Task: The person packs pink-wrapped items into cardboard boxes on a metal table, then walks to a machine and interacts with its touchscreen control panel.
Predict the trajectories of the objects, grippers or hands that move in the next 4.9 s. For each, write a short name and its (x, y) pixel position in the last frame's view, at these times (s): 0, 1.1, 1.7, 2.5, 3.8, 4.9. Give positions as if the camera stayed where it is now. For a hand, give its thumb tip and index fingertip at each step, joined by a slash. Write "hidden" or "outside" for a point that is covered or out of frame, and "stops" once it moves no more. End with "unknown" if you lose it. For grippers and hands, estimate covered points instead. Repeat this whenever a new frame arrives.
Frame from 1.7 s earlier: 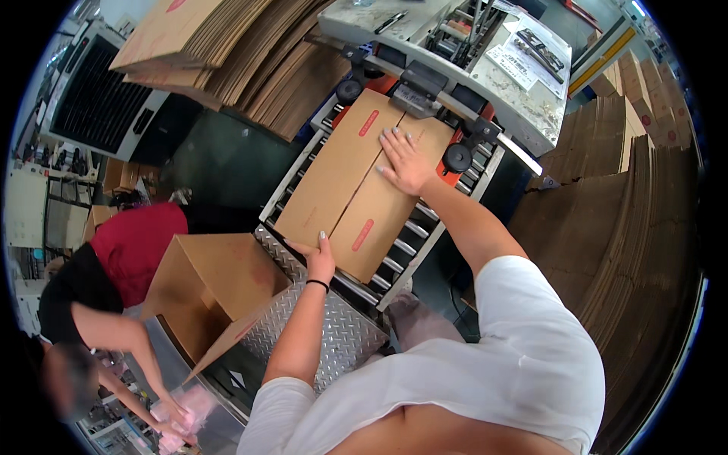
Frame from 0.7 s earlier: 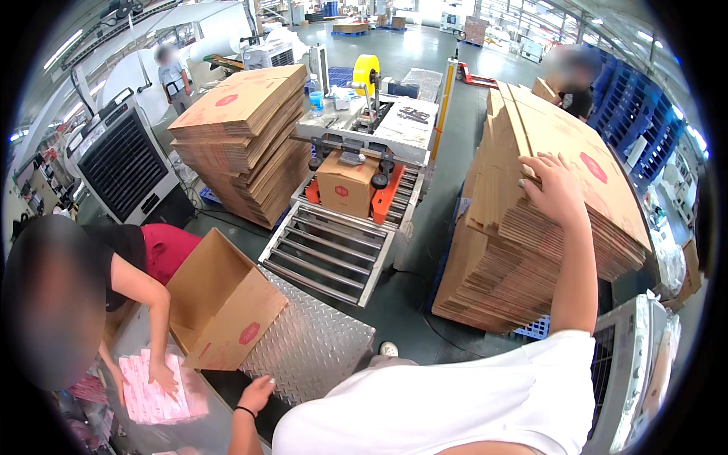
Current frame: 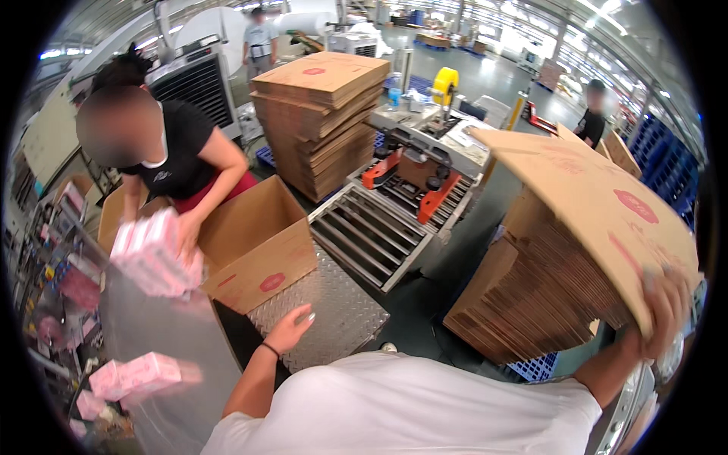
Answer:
cardboard box: (603, 210) (311, 287) (332, 288) (314, 279) (317, 297) (313, 310)
left hand: (311, 322)/(307, 306) (234, 325)/(197, 319) (352, 347)/(354, 347) (261, 316)/(269, 322) outside outside
right hand: (642, 300)/(648, 278) (413, 218)/(429, 220) (361, 265)/(355, 264) (371, 227)/(372, 231) (357, 272)/(358, 264) (358, 280)/(355, 272)

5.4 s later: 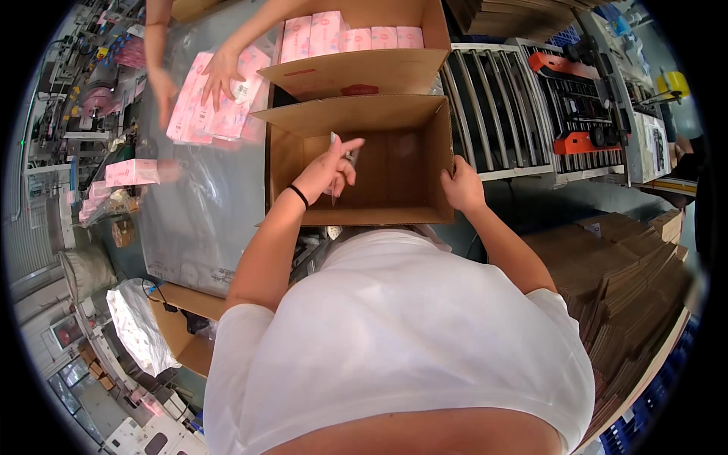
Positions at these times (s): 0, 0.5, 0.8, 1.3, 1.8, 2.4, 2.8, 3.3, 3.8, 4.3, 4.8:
cardboard box: (358, 159) (350, 167) (352, 163) (359, 156) (367, 152) (297, 157) stops
pink tissue pack: hidden hidden (100, 191) (100, 191) (100, 191) (145, 173) (162, 175) (183, 173) (201, 174) (211, 169) (199, 171)
pink tissue pack: hidden hidden hidden (67, 218) (67, 218) (91, 182) (139, 176) (194, 179) (214, 179) stops
pink tissue pack: hidden hidden hidden hidden (70, 207) (70, 207) (70, 207) (70, 207) (118, 181) (163, 191) (184, 194)
pink tissue pack: hidden hidden hidden hidden hidden hidden (58, 207) (58, 207) (58, 207) (58, 207) (118, 185)
left hand: (339, 136)/(357, 144) (180, 317)/(180, 318) (203, 315)/(201, 326) (198, 295)/(194, 307) (169, 238)/(158, 230) (150, 132)/(139, 129) (196, 190)/(192, 173) (205, 190)/(199, 173) (161, 151)/(158, 156) (190, 209)/(167, 183) (146, 154)/(141, 155)
right hand: (445, 171)/(453, 170) (442, 170)/(445, 165) (449, 168)/(451, 160) (454, 169)/(460, 166) (461, 172)/(466, 163) (257, 157)/(261, 130) (209, 153)/(233, 145) (214, 160)/(244, 141) (233, 173)/(257, 156) (231, 170)/(253, 151) (225, 189)/(216, 131)

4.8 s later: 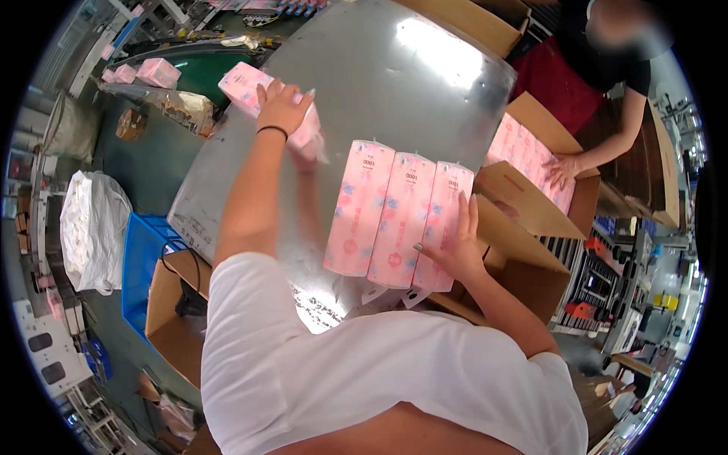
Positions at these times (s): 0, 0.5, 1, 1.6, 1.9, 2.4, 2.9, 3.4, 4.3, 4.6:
pink tissue pack: (444, 225) (448, 222) (497, 190) (465, 218) (517, 229) (541, 298) (510, 290) (518, 277) (518, 277) hidden
pink tissue pack: (402, 221) (402, 221) (402, 221) (403, 218) (445, 215) (524, 290) (491, 281) (503, 270) (503, 270) hidden
pink tissue pack: (358, 208) (358, 208) (358, 208) (357, 218) (390, 210) (503, 279) (472, 269) (481, 264) (481, 264) hidden
pink tissue pack: (271, 108) (320, 198) (320, 198) (314, 217) (342, 209) (486, 268) (454, 259) (461, 256) (461, 256) hidden
pink tissue pack: (158, 73) (158, 73) (266, 90) (289, 197) (309, 196) (468, 251) (437, 243) (445, 248) (445, 248) hidden
pink tissue pack: hidden (164, 55) (164, 55) (164, 55) (164, 55) (164, 55) (164, 55) (317, 123) (429, 217) (548, 248)
pink tissue pack: hidden hidden hidden (152, 68) (152, 68) (152, 68) (152, 68) (152, 68) (388, 203) (500, 229)
left hand: (309, 98)/(294, 89) (297, 147)/(286, 132) (269, 70)/(240, 60) (269, 200)/(273, 201) (275, 195)/(283, 190) (457, 263)/(453, 222) (476, 243)/(477, 227) (328, 139)/(358, 109) (387, 227)/(371, 181) (465, 271)/(467, 222)
right hand: (425, 246)/(468, 195) (425, 237)/(463, 190) (503, 176)/(535, 110) (463, 210)/(451, 210) (526, 229)/(504, 225) (559, 324)/(569, 306) (492, 260)/(501, 249) (495, 280)/(504, 253) (421, 223)/(423, 206) (493, 288)/(496, 266)

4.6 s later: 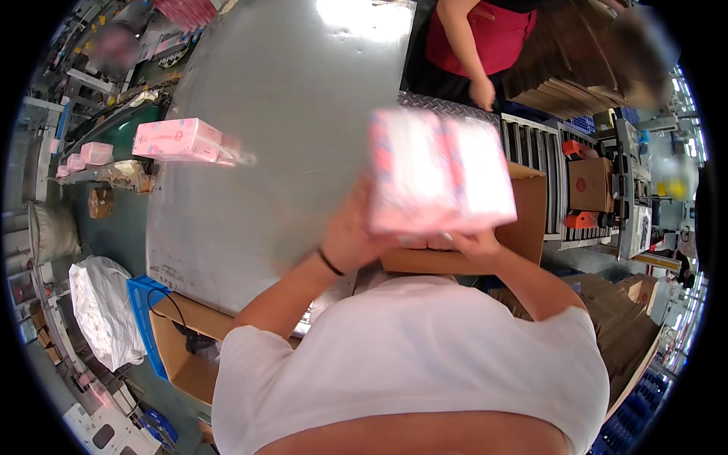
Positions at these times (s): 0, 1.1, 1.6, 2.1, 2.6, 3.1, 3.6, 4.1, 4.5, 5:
cardboard box: (500, 227) (500, 227) (500, 227) (500, 227) (500, 227) (500, 227) (532, 223) (567, 211) (559, 215) (605, 186)
pink tissue pack: (480, 171) (417, 229) (417, 229) (417, 229) (417, 229) (417, 229) (417, 229) hidden hidden hidden
pink tissue pack: (409, 171) (389, 236) (389, 236) (389, 236) (389, 236) (389, 236) (389, 236) hidden hidden hidden
pink tissue pack: (179, 140) (297, 152) (324, 167) (330, 170) (502, 152) (505, 221) (534, 223) hidden hidden hidden
pink tissue pack: (97, 152) (161, 144) (292, 179) (301, 183) (409, 151) (477, 220) (514, 219) (514, 219) hidden hidden
pink tissue pack: (75, 162) (75, 162) (75, 162) (177, 149) (340, 153) (473, 216) (493, 217) (493, 217) hidden hidden
left hand: (393, 228)/(373, 177) (182, 118)/(166, 114) (296, 201)/(290, 180) (196, 154)/(191, 150) (341, 225)/(336, 194) (456, 257)/(478, 223) (403, 209)/(373, 177) (492, 217)/(503, 176) (484, 223)/(460, 211) (568, 172)/(554, 152)
right hand: (440, 233)/(436, 209) (345, 190)/(350, 151) (353, 210)/(360, 171) (355, 213)/(355, 157) (474, 213)/(476, 181) (496, 241)/(492, 228) (560, 213)/(560, 195) (559, 183)/(573, 164) (544, 228)/(552, 210) (588, 189)/(596, 181)

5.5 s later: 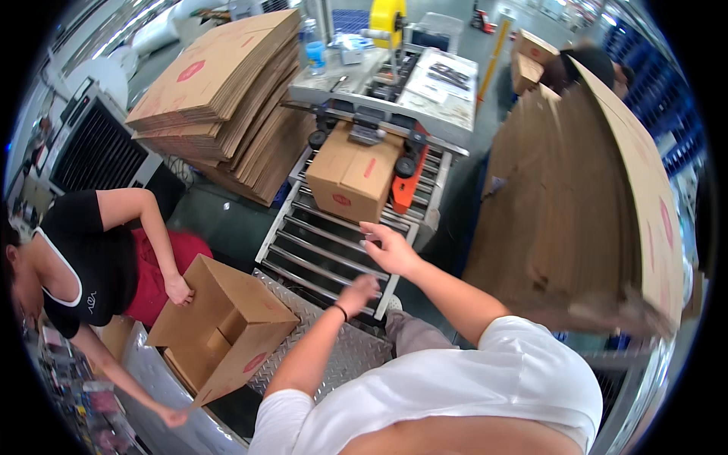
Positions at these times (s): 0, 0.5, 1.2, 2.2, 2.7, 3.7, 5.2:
cardboard box: (643, 182) (665, 240) (617, 356) (307, 403) (311, 391) (305, 360) (316, 349)
left hand: (373, 284)/(376, 278) (298, 412)/(297, 405) (306, 400)/(310, 377) outside (347, 452)/(338, 451) (282, 439)/(271, 437) outside
right hand: (365, 247)/(362, 224) (637, 293)/(643, 276) unknown

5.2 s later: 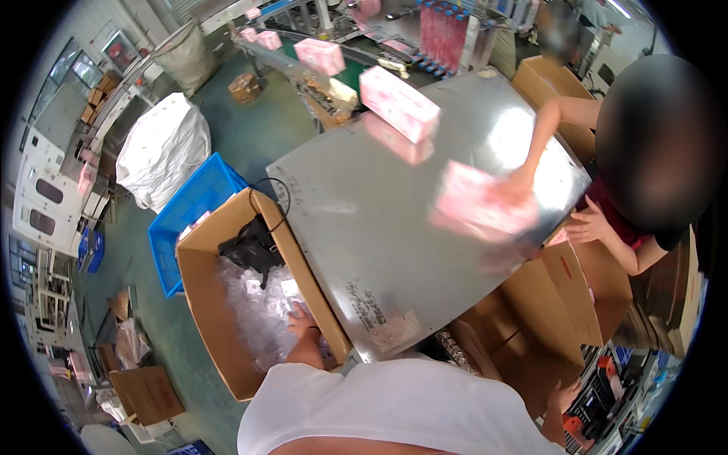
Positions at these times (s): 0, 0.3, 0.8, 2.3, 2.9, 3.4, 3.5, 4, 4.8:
cardboard box: (518, 341) (501, 322) (501, 322) (501, 322) (501, 322) hidden hidden hidden hidden
left hand: (313, 315)/(296, 308) (312, 310)/(303, 300) (272, 327)/(264, 319) (274, 336)/(261, 322) (357, 434)/(343, 430) (382, 440)/(365, 443) (382, 442)/(365, 446) (369, 437)/(360, 439) (183, 423)/(183, 423)
right hand: (562, 380)/(581, 373) (563, 344)/(575, 331) (550, 332)/(553, 320) (558, 337)/(565, 323) (357, 402)/(348, 398) (397, 356)/(397, 352) (394, 353)/(392, 349) (307, 447)/(302, 447) (75, 329)/(77, 331)

